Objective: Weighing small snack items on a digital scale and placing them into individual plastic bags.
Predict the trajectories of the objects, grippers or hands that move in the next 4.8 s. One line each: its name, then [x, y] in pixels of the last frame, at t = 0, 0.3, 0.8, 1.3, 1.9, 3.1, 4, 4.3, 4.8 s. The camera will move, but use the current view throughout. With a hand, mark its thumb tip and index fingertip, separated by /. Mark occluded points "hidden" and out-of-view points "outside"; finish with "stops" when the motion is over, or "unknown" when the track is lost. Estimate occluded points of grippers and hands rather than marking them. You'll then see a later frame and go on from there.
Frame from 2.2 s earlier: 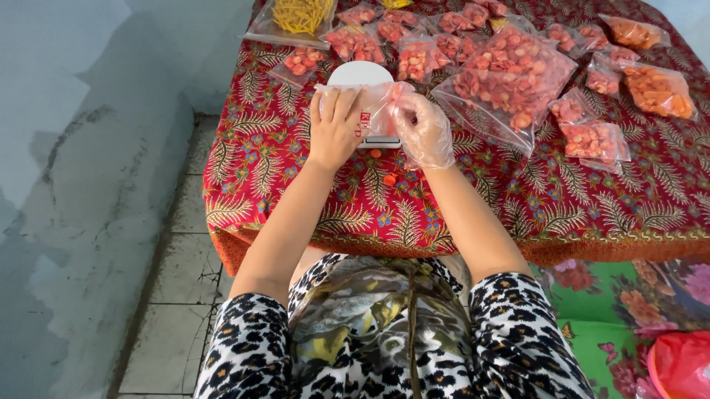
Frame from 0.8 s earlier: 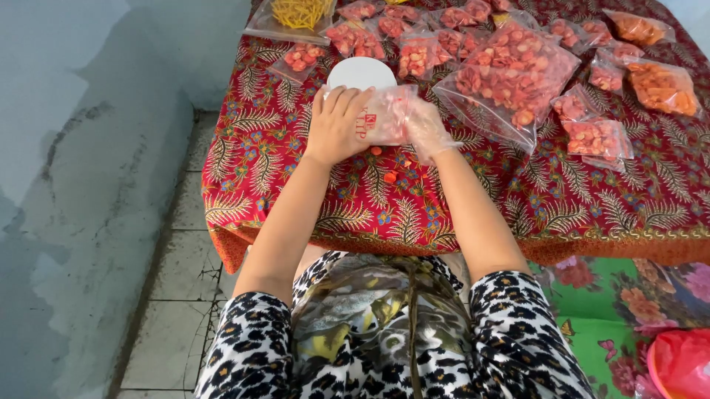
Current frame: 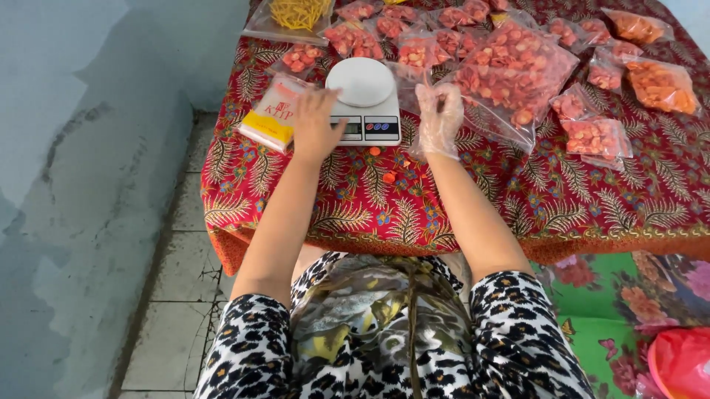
small clear zip bag: [413, 86] [412, 85] [409, 87] [369, 104] [360, 96] [305, 98] [318, 99] [316, 93] [336, 104]
left hand: [346, 119]/[342, 88] [366, 136]/[368, 126] [375, 123]/[362, 112] [368, 115]/[367, 114] [365, 118]/[358, 116] [313, 97]/[305, 99] [316, 97]/[315, 104] [325, 109]/[309, 79] [335, 108]/[332, 106]
right hand: [419, 81]/[430, 91] [422, 84]/[433, 94] [403, 94]/[417, 98] [379, 119]/[380, 118] [364, 127]/[372, 122] [379, 130]/[373, 131] [454, 105]/[469, 98] [445, 102]/[452, 85] [456, 94]/[456, 105]

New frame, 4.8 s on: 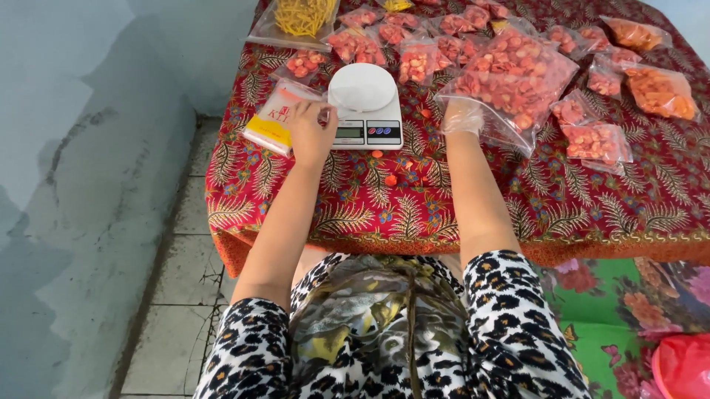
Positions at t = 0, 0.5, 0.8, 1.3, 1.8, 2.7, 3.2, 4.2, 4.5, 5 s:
small clear zip bag: [335, 105] [345, 95] [345, 106] [358, 111] [361, 115] stops
handful of red snack pieces: hidden hidden [444, 111] [364, 116] hidden hidden [365, 116] [364, 126] [364, 127] [361, 121]
left hand: [334, 110]/[331, 108] [335, 112]/[342, 110] [343, 118]/[344, 102] [360, 130]/[355, 110] [361, 133]/[357, 109] [361, 133]/[361, 109] [364, 128]/[362, 102] [361, 141]/[357, 121] [363, 141]/[360, 120] [356, 119]/[359, 112]
right hand: [455, 95]/[456, 106] [458, 99]/[460, 95] [441, 111]/[444, 94] [361, 125]/[360, 113] [364, 123]/[363, 116] [369, 125]/[367, 118] [376, 120]/[376, 116] [376, 135]/[377, 128] [371, 136]/[374, 127] [366, 132]/[367, 123]

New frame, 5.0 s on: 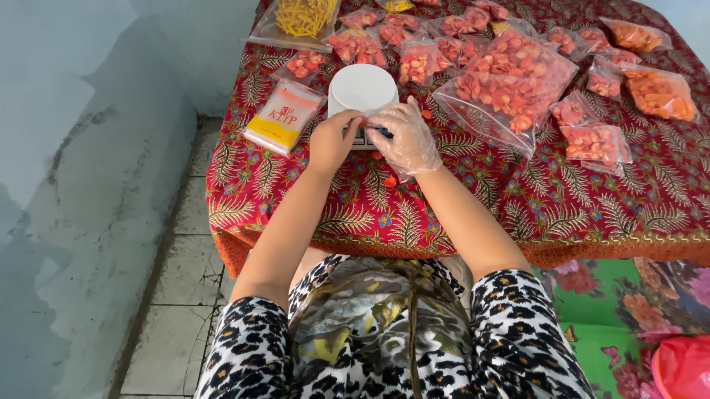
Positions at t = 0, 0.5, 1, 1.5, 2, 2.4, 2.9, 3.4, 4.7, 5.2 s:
small clear zip bag: [366, 117] [372, 106] [377, 100] [370, 103] [367, 105] [366, 110] [366, 120] [349, 159] [334, 140] [334, 140]
handful of red snack pieces: [364, 122] [381, 104] [384, 96] [370, 113] [365, 114] [376, 129] [369, 128] [356, 175] [343, 155] [341, 155]
left hand: [358, 120]/[362, 113] [353, 125]/[356, 113] [360, 130]/[362, 121] [357, 128]/[358, 116] [364, 132]/[360, 117] [364, 130]/[342, 93] [371, 146]/[364, 105] [335, 134]/[376, 123] [330, 112]/[344, 96] [331, 111]/[345, 96]
right hand: [368, 133]/[370, 124] [386, 109]/[392, 106] [396, 94]/[400, 93] [387, 93]/[386, 91] [387, 83]/[392, 85] [381, 103]/[365, 83] [382, 103]/[382, 99] [365, 133]/[353, 116] [479, 99]/[497, 97] [467, 99]/[469, 101]

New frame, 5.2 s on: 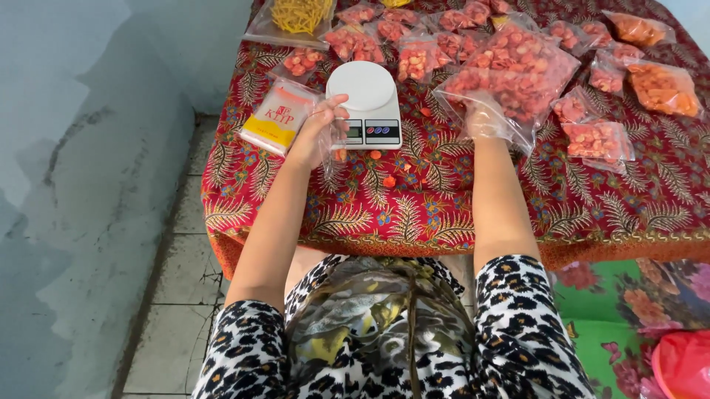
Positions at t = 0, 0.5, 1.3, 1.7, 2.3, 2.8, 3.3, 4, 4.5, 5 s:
small clear zip bag: [332, 140] [332, 138] [331, 138] [331, 140] [331, 140] [333, 145] [345, 162] [345, 163] [346, 161] [342, 155]
handful of red snack pieces: [339, 155] [338, 155] [338, 155] [337, 155] [338, 157] [337, 164] [337, 182] [339, 181] [342, 179] hidden
handful of red snack pieces: hidden hidden hidden hidden hidden [469, 108] [418, 118] [365, 141] [356, 135] [350, 161]
left hand: [329, 110]/[343, 95] [332, 111]/[344, 97] [333, 111]/[345, 98] [333, 112]/[344, 99] [336, 114]/[346, 101] [330, 117]/[359, 108] [334, 132]/[381, 144] [339, 150]/[378, 155] [341, 153]/[376, 148] [336, 143]/[375, 132]
right hand: [465, 98]/[468, 99] [484, 89]/[481, 89] [484, 93]/[488, 97] [485, 93]/[485, 102] [469, 99]/[474, 110] [469, 106]/[467, 111] [419, 118]/[413, 118] [377, 142]/[367, 132] [365, 141]/[347, 110] [409, 134]/[409, 116]

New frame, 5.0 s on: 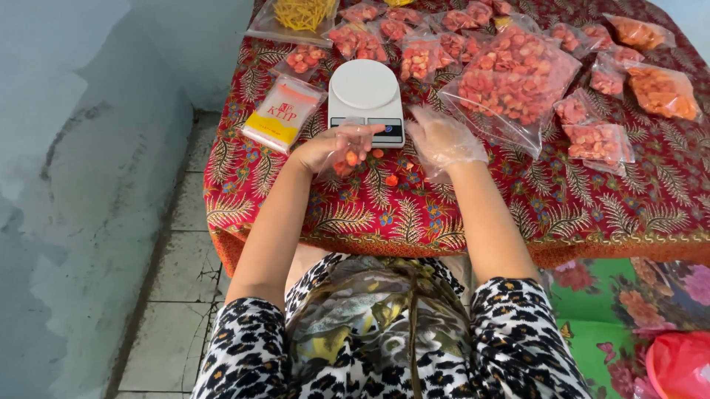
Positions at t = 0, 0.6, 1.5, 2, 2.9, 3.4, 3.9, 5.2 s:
handful of red snack pieces: hidden hidden hidden hidden [449, 114] [377, 127] [356, 139] hidden
left hand: [340, 139]/[378, 128] [342, 134]/[377, 126] [345, 132]/[378, 126] [346, 133]/[379, 127] [341, 126]/[376, 127] [346, 161]/[379, 146] [338, 157]/[370, 138] [341, 152]/[378, 134]
right hand: [413, 130]/[413, 113] [474, 118]/[477, 115] [480, 108]/[486, 114] [467, 98]/[475, 109] [450, 109]/[445, 98] [374, 135]/[367, 128] [361, 132]/[344, 119] [379, 111]/[369, 104]

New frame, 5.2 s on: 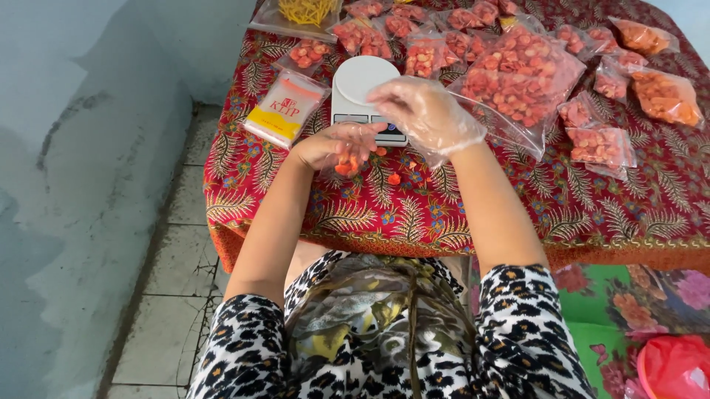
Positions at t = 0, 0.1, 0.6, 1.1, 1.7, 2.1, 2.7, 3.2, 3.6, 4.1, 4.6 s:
right hand: [382, 106]/[372, 99] [404, 113]/[396, 99] [483, 139]/[487, 120] [466, 99]/[477, 95] [473, 101]/[477, 90] [470, 98]/[476, 99] [470, 99]/[476, 95] [493, 103]/[488, 108] [472, 109]/[470, 99] [472, 114]/[469, 113] [474, 113]/[478, 104]

